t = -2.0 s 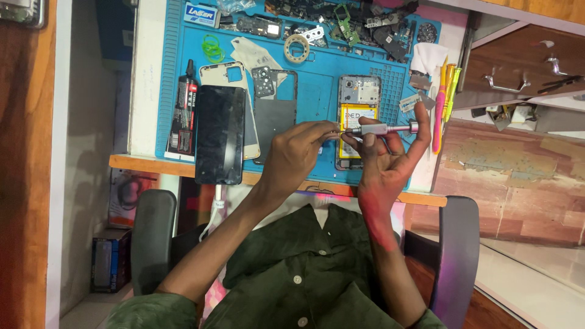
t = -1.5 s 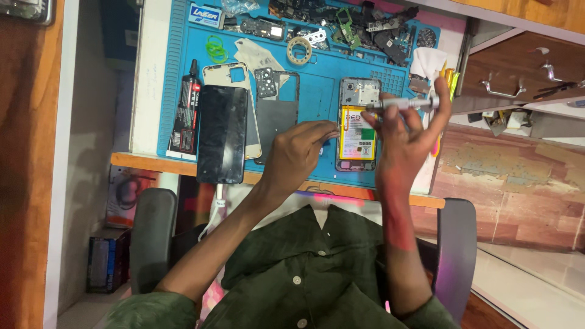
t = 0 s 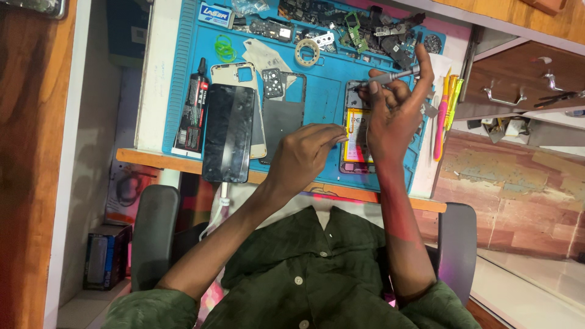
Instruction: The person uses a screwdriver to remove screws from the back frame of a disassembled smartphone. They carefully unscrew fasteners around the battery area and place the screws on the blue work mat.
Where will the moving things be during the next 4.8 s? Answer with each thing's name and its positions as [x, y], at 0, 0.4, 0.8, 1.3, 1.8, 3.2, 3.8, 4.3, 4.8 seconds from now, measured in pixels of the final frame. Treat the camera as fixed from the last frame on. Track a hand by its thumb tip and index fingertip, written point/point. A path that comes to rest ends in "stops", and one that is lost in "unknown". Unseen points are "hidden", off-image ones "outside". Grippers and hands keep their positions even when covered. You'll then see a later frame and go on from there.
silver precision screwdriver: [388, 79] [388, 80] [387, 80] [369, 80] [366, 81] [387, 122] [386, 124] [415, 76] [411, 78]
right hand: [375, 81]/[422, 54] [374, 83]/[422, 56] [374, 84]/[421, 55] [374, 96]/[382, 51] [361, 88]/[373, 45] [374, 128]/[430, 96] [373, 129]/[428, 98] [410, 75]/[449, 53] [399, 77]/[444, 51]

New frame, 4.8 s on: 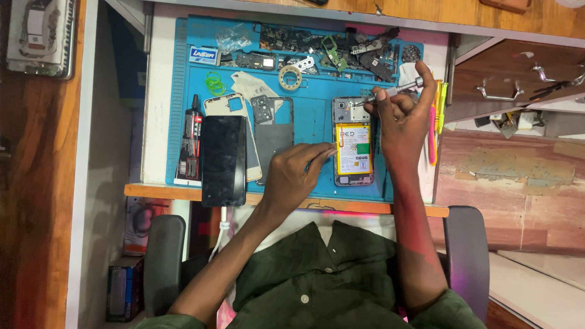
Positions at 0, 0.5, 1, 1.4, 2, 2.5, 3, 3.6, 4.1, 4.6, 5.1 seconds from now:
silver precision screwdriver: [390, 92] [389, 93] [389, 93] [365, 95] [365, 98] [370, 99] [371, 146] [368, 143] [415, 93] [404, 93] [403, 93]
right hand: [378, 93]/[419, 64] [378, 94]/[417, 64] [377, 94]/[419, 64] [360, 103]/[372, 68] [373, 115]/[371, 71] [369, 102]/[393, 63] [362, 152]/[408, 119] [360, 148]/[405, 115] [403, 94]/[453, 65] [394, 100]/[437, 68] [395, 100]/[438, 64]

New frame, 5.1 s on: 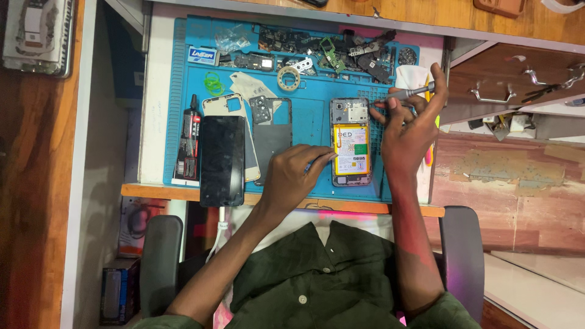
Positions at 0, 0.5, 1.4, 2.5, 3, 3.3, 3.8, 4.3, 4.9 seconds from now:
silver precision screwdriver: [402, 94] [404, 95] [402, 95] [382, 96] [388, 94] [382, 96] [376, 129] [367, 143] [376, 139]
right hand: [394, 101]/[437, 65] [394, 101]/[438, 65] [392, 102]/[434, 71] [391, 108]/[395, 67] [390, 101]/[399, 64] [388, 103]/[393, 69] [368, 132]/[411, 99] [361, 150]/[400, 115] [370, 143]/[410, 111]

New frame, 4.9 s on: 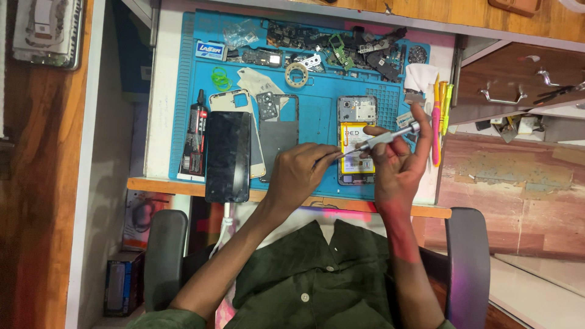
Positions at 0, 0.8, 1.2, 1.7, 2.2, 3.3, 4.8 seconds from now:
silver precision screwdriver: [383, 138] [372, 115] [368, 125] [371, 125] [385, 114] [372, 125] [409, 90]
left hand: [338, 156]/[336, 149] [332, 149]/[332, 140] [327, 147]/[329, 136] [332, 149]/[333, 141] [333, 150]/[333, 140] [331, 153]/[335, 141] [338, 163]/[340, 155]
right hand: [377, 142]/[417, 110] [370, 113]/[392, 87] [364, 124]/[388, 95] [367, 126]/[390, 95] [384, 118]/[405, 89] [365, 132]/[393, 97] [396, 94]/[441, 68]

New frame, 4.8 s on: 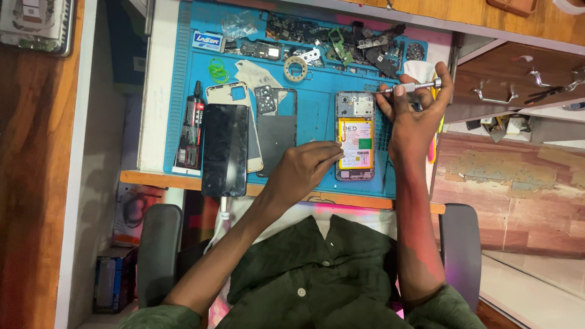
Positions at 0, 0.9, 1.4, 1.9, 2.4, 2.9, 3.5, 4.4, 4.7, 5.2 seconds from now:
silver precision screwdriver: [409, 87] [402, 83] [401, 83] [388, 83] [387, 84] [388, 85] [399, 162] [401, 154] [392, 150] [382, 146]
opened smartphone with yellow battery: [355, 136] [355, 136] [355, 136] [355, 136] [355, 136] [355, 136] [357, 134] [356, 123] stops
right hand: [396, 90]/[441, 66] [392, 86]/[423, 54] [390, 88]/[424, 56] [387, 85]/[399, 52] [386, 89]/[396, 51] [391, 93]/[402, 55] [394, 165]/[430, 133] [397, 159]/[432, 131] [386, 153]/[435, 133] [376, 152]/[422, 126]

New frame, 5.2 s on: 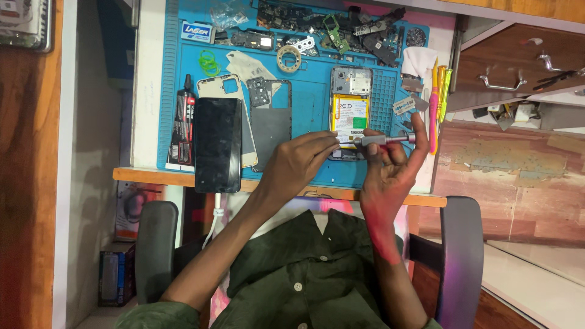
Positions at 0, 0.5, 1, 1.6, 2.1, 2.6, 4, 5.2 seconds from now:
silver precision screwdriver: [377, 140] [380, 141] [401, 151] [397, 149] [384, 152] [379, 154] [371, 148] [387, 145]
left hand: [333, 149]/[336, 139] [333, 152]/[336, 140] [333, 153]/[334, 144] [335, 155]/[335, 145] [336, 154]/[333, 145] [333, 154]/[333, 147] [331, 158]/[331, 148] [340, 160]/[344, 148]
right hand: [371, 145]/[418, 118] [374, 146]/[423, 120] [397, 154]/[439, 131] [393, 155]/[431, 129] [381, 158]/[402, 133] [385, 166]/[390, 138] [362, 153]/[408, 123] [378, 150]/[427, 125]

